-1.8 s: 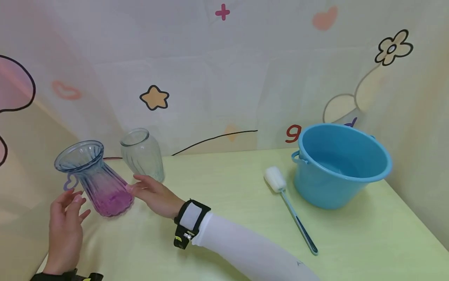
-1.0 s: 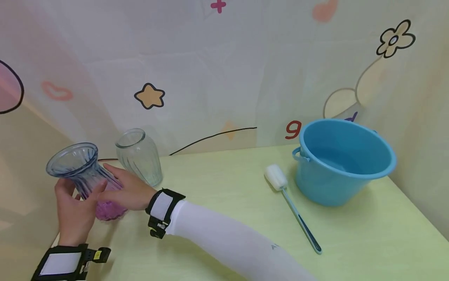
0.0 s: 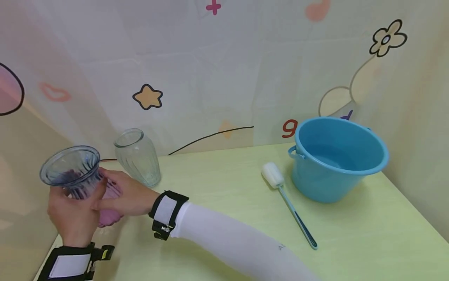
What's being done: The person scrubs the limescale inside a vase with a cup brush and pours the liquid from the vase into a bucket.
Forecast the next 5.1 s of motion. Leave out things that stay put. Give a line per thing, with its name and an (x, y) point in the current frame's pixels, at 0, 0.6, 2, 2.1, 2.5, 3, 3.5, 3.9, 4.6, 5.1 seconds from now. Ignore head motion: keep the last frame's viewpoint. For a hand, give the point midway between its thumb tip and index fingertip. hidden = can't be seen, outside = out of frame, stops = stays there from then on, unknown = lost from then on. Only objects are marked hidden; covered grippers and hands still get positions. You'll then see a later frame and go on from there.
blue and pink ribbed glass vase: (86, 186) (122, 192) (222, 192) (228, 192) (243, 193) (252, 195) stops
left hand: (102, 171) (136, 178) (227, 177) (234, 177) (248, 179) (255, 182) (259, 182) stops
right hand: (108, 181) (133, 182) (222, 181) (228, 182) (242, 183) (251, 187) (253, 186) (254, 183) (274, 189) (287, 203)

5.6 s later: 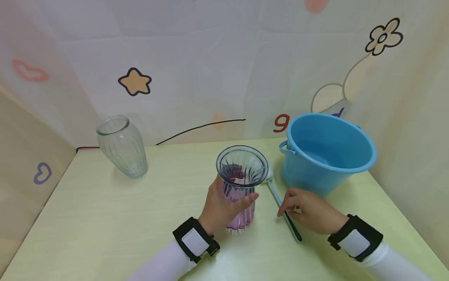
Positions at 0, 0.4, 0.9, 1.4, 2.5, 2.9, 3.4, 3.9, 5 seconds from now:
cup brush with white sponge head and light blue handle: (279, 201) (279, 201) (277, 202) (274, 197) (271, 161) (272, 158) (273, 163) (278, 164) (304, 140)
right hand: (282, 210) (280, 211) (283, 215) (277, 208) (273, 153) (275, 139) (284, 149) (295, 148) (362, 138)

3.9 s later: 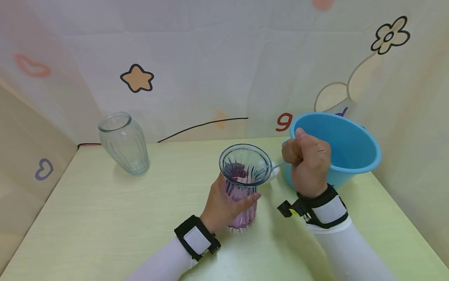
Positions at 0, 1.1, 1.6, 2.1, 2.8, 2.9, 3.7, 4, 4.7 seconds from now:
cup brush with white sponge head and light blue handle: (281, 164) (309, 139) (318, 140) (301, 162) (270, 171) (269, 171) (271, 164) (271, 160) (266, 160)
right hand: (299, 147) (369, 138) (404, 148) (391, 171) (322, 164) (321, 161) (314, 136) (312, 127) (295, 125)

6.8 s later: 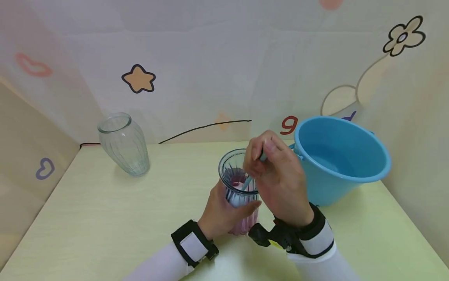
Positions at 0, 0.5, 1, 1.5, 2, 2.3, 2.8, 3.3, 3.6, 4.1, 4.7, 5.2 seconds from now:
cup brush with white sponge head and light blue handle: (248, 180) (246, 183) (246, 184) (250, 184) (252, 184) (256, 183) (262, 180) (262, 179) (261, 179) (260, 181) (251, 181) (248, 182)
right hand: (261, 150) (250, 148) (246, 150) (273, 165) (284, 165) (302, 165) (323, 163) (315, 166) (309, 169) (301, 169) (272, 163) (257, 164)

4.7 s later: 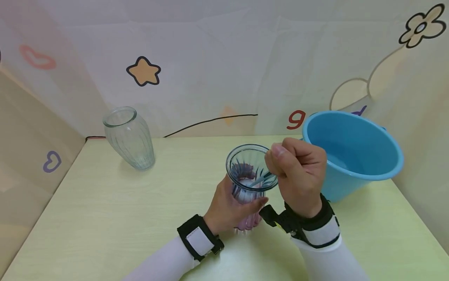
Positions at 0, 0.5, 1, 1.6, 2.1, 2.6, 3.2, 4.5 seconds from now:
cup brush with white sponge head and light blue handle: (260, 180) (257, 180) (261, 181) (268, 177) (270, 173) (269, 170) (266, 176) (266, 172)
right hand: (283, 161) (267, 162) (275, 162) (298, 161) (303, 157) (286, 130) (284, 144) (286, 135)

